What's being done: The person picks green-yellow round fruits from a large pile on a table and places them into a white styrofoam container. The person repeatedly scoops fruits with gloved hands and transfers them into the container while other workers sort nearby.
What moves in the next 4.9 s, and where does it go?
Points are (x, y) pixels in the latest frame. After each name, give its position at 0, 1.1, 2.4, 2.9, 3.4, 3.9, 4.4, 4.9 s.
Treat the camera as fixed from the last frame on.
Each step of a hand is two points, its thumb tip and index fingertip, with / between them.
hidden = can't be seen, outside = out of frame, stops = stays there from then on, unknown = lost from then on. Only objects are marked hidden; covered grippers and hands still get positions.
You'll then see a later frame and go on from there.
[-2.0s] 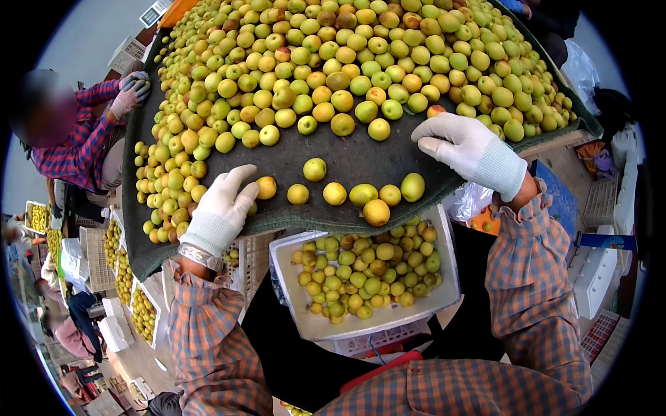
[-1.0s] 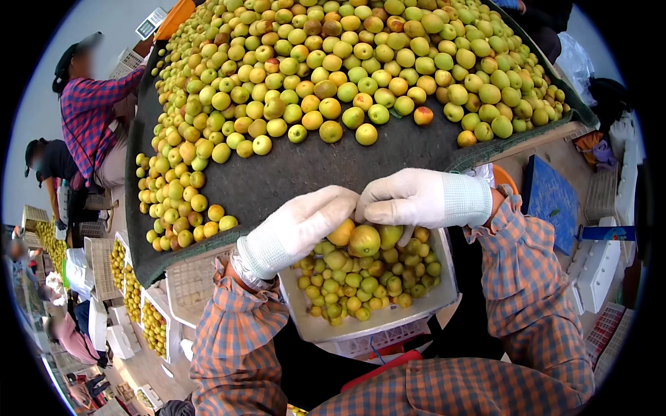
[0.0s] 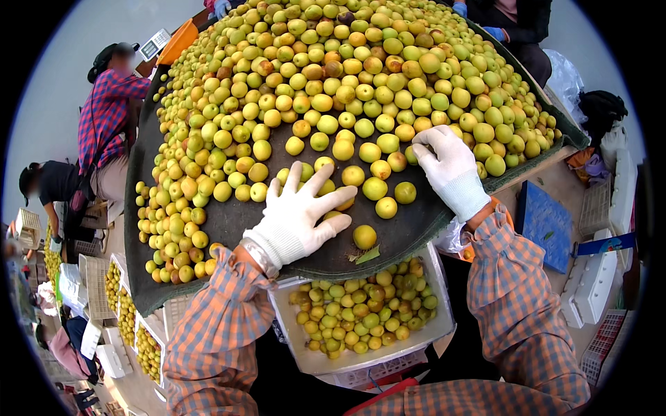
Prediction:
single yellow fruit: hidden hidden (350, 144) (348, 234) (343, 258) (334, 277) hidden hidden
bunch of green-yellow fruits: hidden (315, 222) (344, 215) stops
left hand: (341, 222)/(344, 189) (266, 204)/(260, 192) (286, 213)/(271, 204) (291, 252)/(280, 224) (334, 273)/(329, 235) (346, 293)/(329, 255) (218, 314)/(215, 302) (227, 278)/(231, 262)
right hand: (416, 148)/(419, 144) (363, 246)/(347, 214) (350, 156)/(346, 136) (342, 256)/(340, 221) (362, 266)/(353, 257) (357, 277)/(351, 269) (419, 162)/(410, 160) (440, 146)/(438, 137)

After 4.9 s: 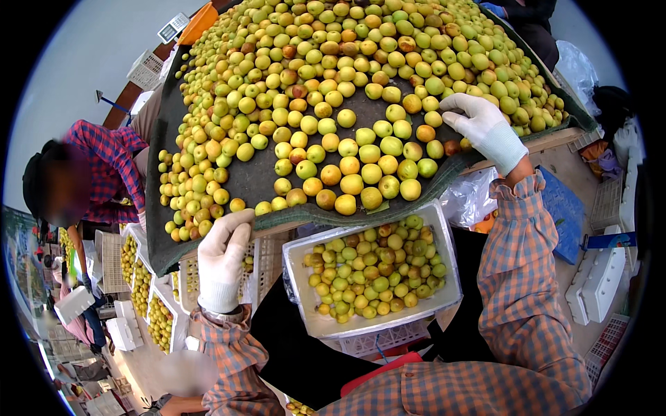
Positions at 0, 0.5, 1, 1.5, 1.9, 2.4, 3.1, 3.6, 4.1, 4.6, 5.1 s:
bunch of green-yellow fruits: (364, 173) (364, 173) (364, 173) (364, 173) (364, 173) (355, 171) (360, 192) (359, 225) hidden hidden hidden
bunch of green-yellow fruits: hidden hidden hidden hidden hidden hidden hidden hidden (339, 130) (347, 175) (347, 175)
left hand: (244, 227)/(248, 214) (329, 202)/(324, 170) (275, 181)/(280, 170) (314, 158)/(318, 142) (303, 147)/(303, 141) (306, 143)/(315, 157) (327, 130)/(358, 167) (341, 220)/(346, 214) (310, 115)/(293, 92) (268, 142)/(272, 132) (269, 158)/(274, 155)
right hand: (446, 113)/(444, 106) (436, 143)/(437, 132) (432, 143)/(433, 129) (429, 145)/(428, 125) (425, 144)/(425, 121) (391, 145)/(394, 130) (365, 155)/(359, 167) (371, 221)/(357, 205) (433, 114)/(436, 107) (435, 112)/(442, 93) (397, 126)/(393, 121)

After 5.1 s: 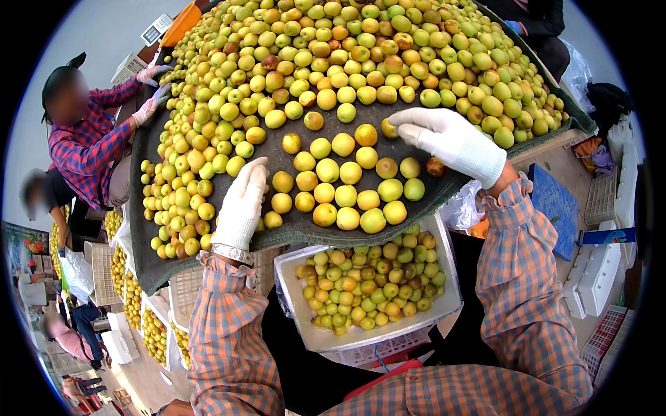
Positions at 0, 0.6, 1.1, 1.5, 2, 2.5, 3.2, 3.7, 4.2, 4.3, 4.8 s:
bunch of green-yellow fruits: (343, 185) (349, 186) (364, 200) (361, 212) (361, 239) hidden hidden hidden hidden hidden hidden
left hand: (261, 167)/(267, 162) (285, 146)/(297, 158) (332, 140)/(360, 170) (335, 151)/(365, 181) (354, 274)/(362, 246) (358, 296)/(362, 278) (330, 327)/(337, 304) (328, 327)/(345, 307) (251, 197)/(248, 186) (234, 183)/(233, 178) (263, 180)/(254, 174)
right hand: (403, 132)/(396, 125) (398, 150)/(399, 136) (373, 156)/(369, 156) (364, 169)/(355, 177) (367, 231)/(348, 214) (381, 293)/(373, 282) (422, 273)/(416, 256) (423, 288)/(408, 272) (422, 178)/(412, 167) (429, 90)/(427, 75) (406, 59)/(427, 39)

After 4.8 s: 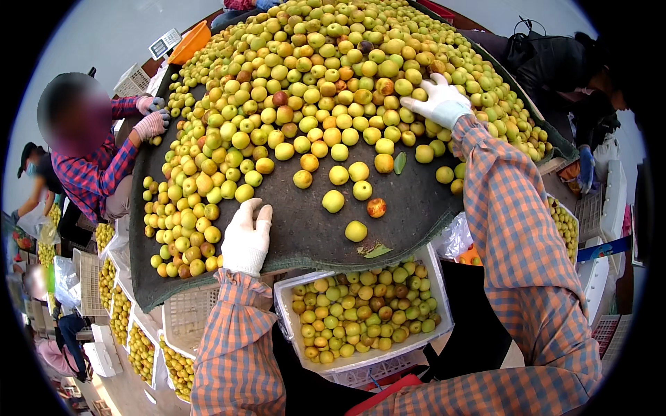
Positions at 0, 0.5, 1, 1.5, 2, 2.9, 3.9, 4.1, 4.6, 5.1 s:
red-orange blemished fruit: (377, 208) (377, 208) (370, 227) (362, 245) (333, 287) hidden hidden hidden hidden hidden
bunch of green-yellow fruits: hidden (340, 186) (327, 212) (327, 212) (327, 212) (357, 200) (345, 214) (352, 211) (353, 217) (355, 216)
left hand: (268, 208)/(259, 202) (281, 207)/(265, 199) (278, 208)/(265, 201) (352, 263)/(348, 230) (345, 298)/(339, 268) (322, 210)/(306, 171) (271, 201)/(273, 198) (277, 190)/(279, 196) (300, 169)/(314, 182) (318, 159)/(338, 174)
right hand: (403, 100)/(422, 80) (339, 175)/(340, 133) (368, 232)/(366, 227) (364, 262)/(344, 242) (364, 270)/(360, 270) (441, 155)/(442, 148) (399, 184)/(392, 172) (429, 171)/(433, 166) (396, 176)/(402, 177) (391, 166)/(384, 167)

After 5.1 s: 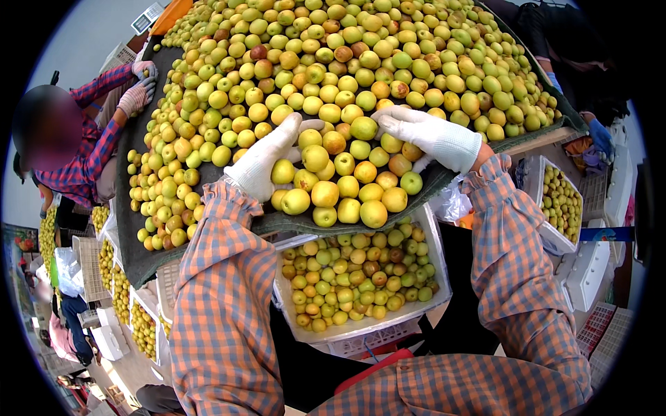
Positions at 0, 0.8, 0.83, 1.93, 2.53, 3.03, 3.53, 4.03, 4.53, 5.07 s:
bunch of green-yellow fruits: (343, 175) (348, 203) (347, 207) hidden hidden hidden hidden hidden hidden hidden
bunch of green-yellow fruits: hidden hidden hidden hidden hidden (342, 155) (331, 174) (331, 174) (332, 171) (336, 194)
left hand: (297, 113)/(323, 129) (325, 148)/(347, 171) (328, 156)/(347, 173) (309, 248)/(308, 230) (305, 166)/(297, 130) (363, 120)/(352, 85) (251, 173)/(248, 155) (249, 167)/(252, 162) (271, 146)/(280, 149) (312, 132)/(337, 149)
right hand: (382, 118)/(375, 121) (363, 165)/(350, 171) (362, 170)/(351, 172) (349, 283)/(333, 249) (422, 104)/(424, 102) (416, 113)/(424, 97) (405, 119)/(410, 91) (394, 117)/(383, 106) (372, 150)/(372, 148) (352, 153)/(344, 154)

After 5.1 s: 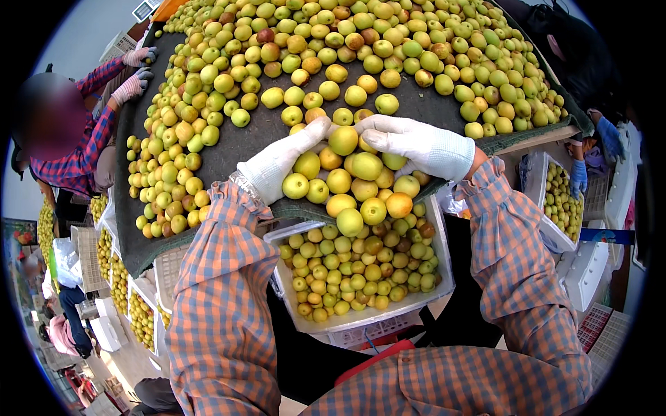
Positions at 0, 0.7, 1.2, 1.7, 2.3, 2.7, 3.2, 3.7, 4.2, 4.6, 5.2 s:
bunch of green-yellow fruits: (349, 179) (361, 216) (348, 230) hidden hidden hidden hidden hidden hidden hidden hidden
bunch of green-yellow fruits: hidden (342, 120) (342, 120) (346, 129) (346, 157) (355, 173) (357, 170) (364, 182) (370, 191) (352, 223) hidden
left hand: (325, 115)/(348, 135) (340, 204)/(353, 179) (314, 191)/(324, 170) (341, 106)/(324, 79) (307, 139)/(303, 118) (271, 139)/(278, 138) (333, 124)/(335, 126) (338, 131)/(344, 161) (357, 206)/(349, 185) (334, 254)/(339, 227) (316, 255)/(317, 237)
right hand: (365, 138)/(355, 140) (370, 227)/(350, 201) (376, 239)/(357, 225) (411, 121)/(411, 116) (400, 123)/(400, 95) (404, 132)/(391, 122) (390, 137)/(383, 122) (369, 145)/(365, 140) (367, 155)/(355, 159) (359, 231)/(341, 192) (392, 161)/(391, 161)

